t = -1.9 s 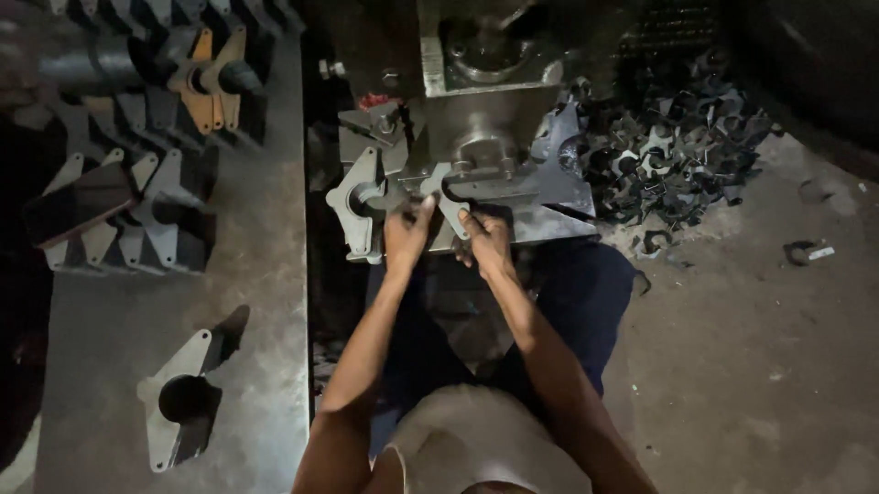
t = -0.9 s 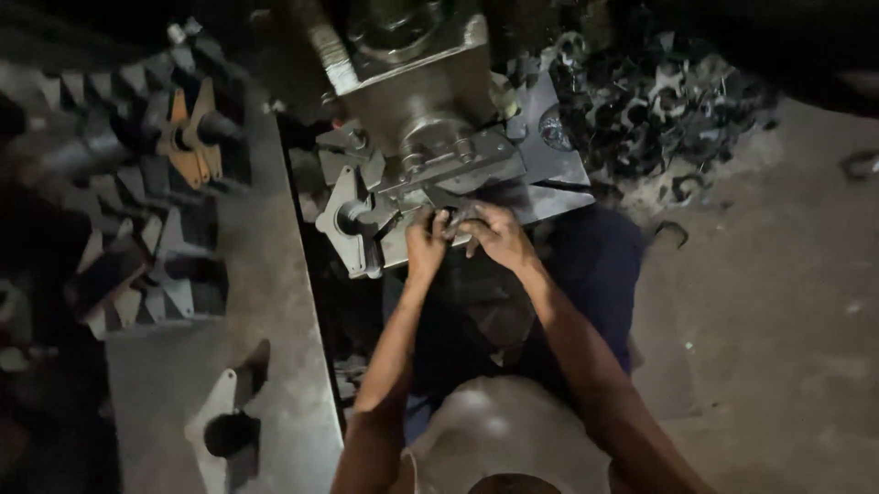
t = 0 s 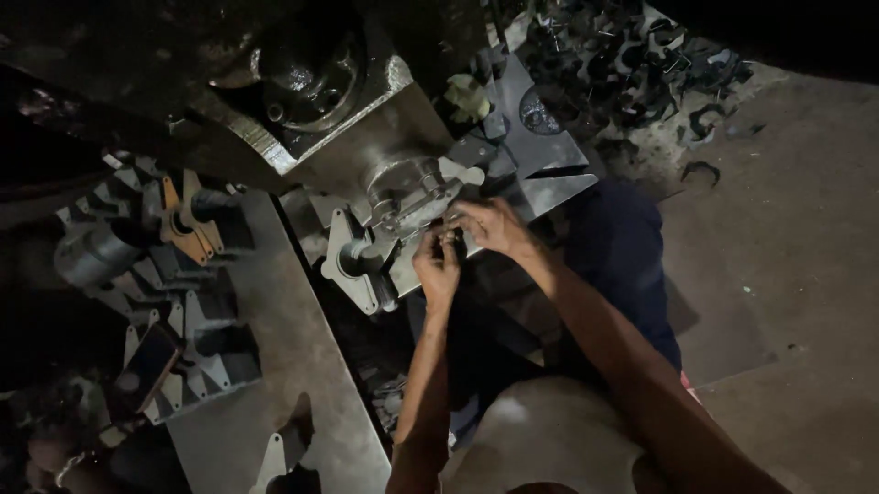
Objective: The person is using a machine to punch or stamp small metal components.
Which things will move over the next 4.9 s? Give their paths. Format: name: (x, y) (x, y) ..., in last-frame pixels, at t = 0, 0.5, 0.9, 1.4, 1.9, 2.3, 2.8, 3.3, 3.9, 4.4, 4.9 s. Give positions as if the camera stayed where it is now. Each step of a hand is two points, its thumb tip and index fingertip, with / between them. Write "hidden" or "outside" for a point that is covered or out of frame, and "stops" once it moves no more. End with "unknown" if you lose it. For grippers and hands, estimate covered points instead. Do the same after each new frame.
grey metal bracket plate: (439, 203) (435, 203) (421, 198) hidden hidden hidden hidden hidden hidden hidden hidden
grey metal bracket plate: (338, 265) (338, 265) (329, 256) (342, 268) (356, 277) (428, 255) (425, 239) (421, 243) (441, 247) (424, 218) (426, 213)
left hand: (448, 229)/(452, 226) (441, 235)/(442, 232) (335, 269)/(312, 275) (339, 283)/(330, 295) (337, 278)/(331, 282) (418, 255)/(427, 271) (424, 264)/(424, 263) (430, 272)/(416, 269) (424, 242)/(426, 235) (432, 246)/(434, 240) (435, 242)/(438, 237)
right hand: (465, 215)/(451, 202) (460, 209)/(449, 204) (448, 200)/(455, 166) (534, 146)/(528, 134) (456, 263)/(456, 266) (449, 264)/(454, 279) (445, 241)/(452, 256) (443, 233)/(441, 248) (473, 232)/(454, 233) (445, 231)/(435, 230) (444, 225)/(436, 213)

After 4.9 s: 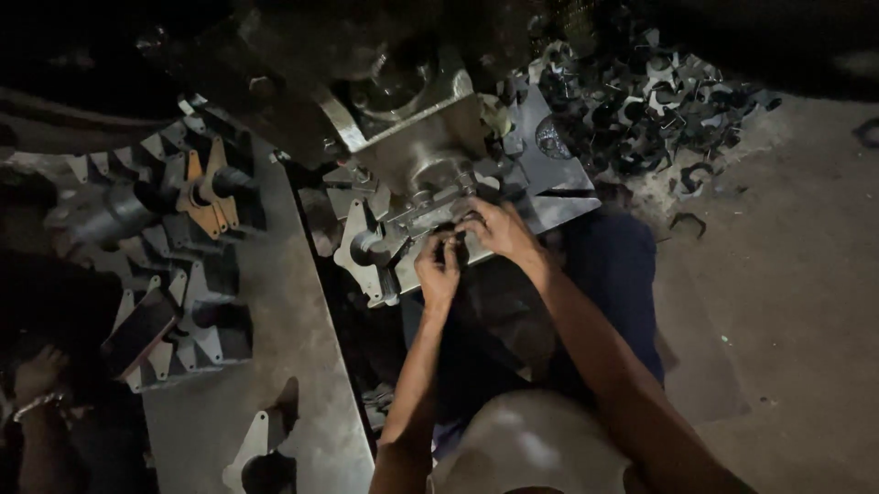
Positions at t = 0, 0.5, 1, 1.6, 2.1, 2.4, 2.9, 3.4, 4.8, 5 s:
grey metal bracket plate: (445, 210) (448, 201) (548, 171) hidden hidden hidden hidden hidden hidden hidden
grey metal bracket plate: (350, 255) (345, 249) (338, 259) (371, 280) (413, 259) (417, 252) (415, 245) (414, 246) (437, 212) (441, 214)
left hand: (450, 239)/(453, 235) (332, 262)/(329, 267) (326, 273)/(317, 280) (373, 277)/(356, 278) (411, 260)/(412, 264) (417, 265)/(417, 266) (420, 267)/(422, 265) (417, 268)/(420, 267) (451, 241)/(453, 237) (455, 244)/(456, 240)
right hand: (463, 221)/(457, 208) (472, 194)/(472, 171) (564, 155)/(543, 162) (440, 291)/(435, 300) (439, 265)/(445, 281) (444, 255)/(449, 266) (436, 245)/(443, 262) (436, 248)/(440, 264) (467, 224)/(454, 213) (470, 226)/(455, 213)

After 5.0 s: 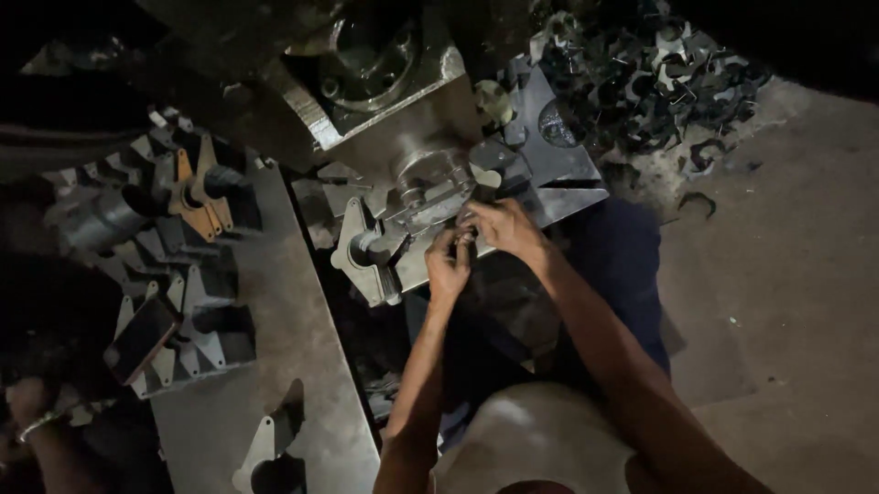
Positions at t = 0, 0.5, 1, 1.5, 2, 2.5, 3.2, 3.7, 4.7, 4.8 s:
grey metal bracket plate: (347, 255) (347, 255) (343, 255) (394, 266) (427, 251) (427, 252) (425, 227) (451, 223) (449, 216) (452, 213)
grey metal bracket plate: hidden hidden hidden (336, 295) (336, 295) (336, 295) (336, 295) (336, 295) (336, 295) (344, 259)
left hand: (465, 237)/(466, 232) (449, 241)/(448, 236) (347, 266)/(337, 281) (377, 268)/(372, 271) (421, 267)/(431, 271) (428, 269)/(435, 271) (429, 248)/(421, 237) (445, 250)/(447, 239) (412, 261)/(407, 255) (368, 266)/(351, 258)
right hand: (480, 218)/(465, 205) (466, 215)/(467, 191) (479, 195)/(471, 188) (498, 237)/(480, 245) (448, 258)/(455, 271) (448, 256)/(452, 270) (481, 223)/(464, 230) (467, 246)/(460, 243) (468, 216)/(480, 185) (472, 213)/(476, 192)

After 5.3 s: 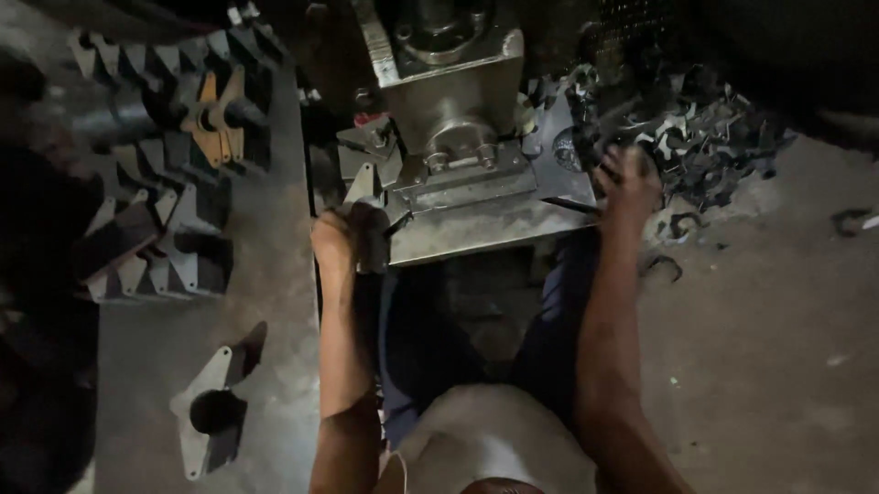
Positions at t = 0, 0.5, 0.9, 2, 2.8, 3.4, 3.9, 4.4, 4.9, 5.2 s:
grey metal bracket plate: (357, 206) (407, 226) (439, 220) (438, 202) (461, 224) (483, 186) (481, 185) (477, 185) (533, 194) hidden
left hand: (355, 215)/(343, 227) (400, 233)/(389, 226) (442, 222)/(442, 229) (463, 235)/(447, 213) (437, 211)/(436, 212) (478, 221)/(480, 216) (477, 221)/(479, 215) (438, 225)/(440, 217) (346, 212)/(340, 224) (348, 218)/(331, 215)
right hand: (609, 158)/(608, 161) (462, 270)/(454, 278) (471, 237)/(468, 251) (504, 204)/(484, 228) (501, 219)/(489, 205) (498, 208)/(492, 197) (492, 205)/(494, 192) (496, 192)/(524, 161) (564, 179)/(566, 168) (518, 216)/(509, 221)

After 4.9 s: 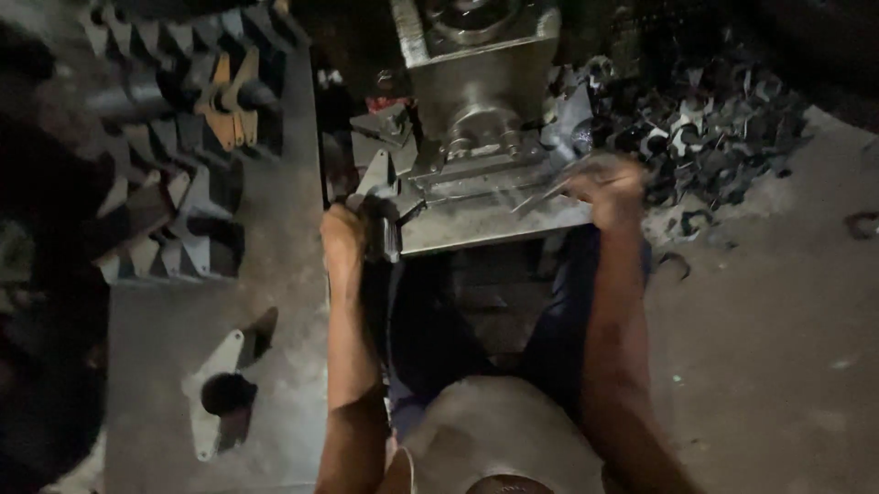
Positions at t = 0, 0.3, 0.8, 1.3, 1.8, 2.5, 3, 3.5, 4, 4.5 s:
grey metal bracket plate: (369, 189) (375, 218) (442, 215) (449, 203) (441, 203) (459, 212) (467, 192) (470, 184) (469, 181) hidden
grey metal bracket plate: hidden hidden (354, 213) (354, 213) (354, 213) (354, 213) (354, 213) (354, 213) (354, 213) (354, 187)
left hand: (358, 202)/(351, 214) (363, 209)/(345, 205) (445, 218)/(439, 234) (443, 217)/(443, 224) (439, 226)/(436, 226) (441, 202)/(441, 201) (461, 216)/(463, 213) (471, 215)/(471, 213) (436, 231)/(428, 211) (348, 207)/(340, 218)
right hand: (586, 171)/(587, 160) (536, 208)/(525, 213) (466, 232)/(465, 248) (474, 214)/(472, 233) (468, 208)/(470, 227) (499, 206)/(483, 199) (490, 208)/(484, 201) (497, 206)/(491, 185) (507, 184)/(505, 168) (652, 151)/(634, 142)

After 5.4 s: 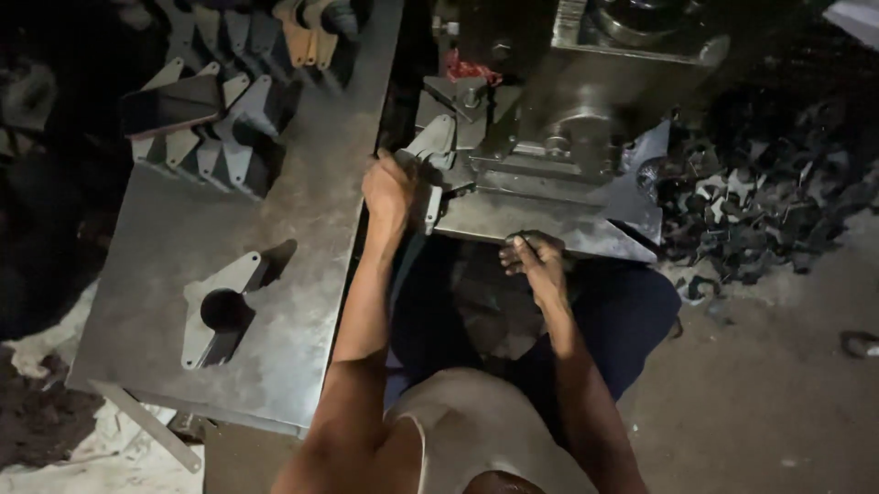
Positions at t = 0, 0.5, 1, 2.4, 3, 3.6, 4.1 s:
grey metal bracket plate: (422, 154) (421, 158) (512, 218) (504, 180) (524, 159) (537, 167) (552, 168)
grey metal bracket plate: hidden (419, 159) (419, 159) (419, 159) (419, 159) (419, 159) (459, 131)
left hand: (411, 162)/(390, 163) (426, 167)/(412, 160) (510, 221)/(491, 208) (468, 221)/(458, 190) (500, 171)/(504, 150) (506, 193)/(509, 188) (435, 145)/(420, 130)
right hand: (519, 240)/(509, 243) (511, 245)/(501, 251) (528, 242)/(516, 256) (517, 189)/(508, 208) (547, 180)/(540, 169) (551, 198)/(549, 183) (554, 198)/(562, 178)

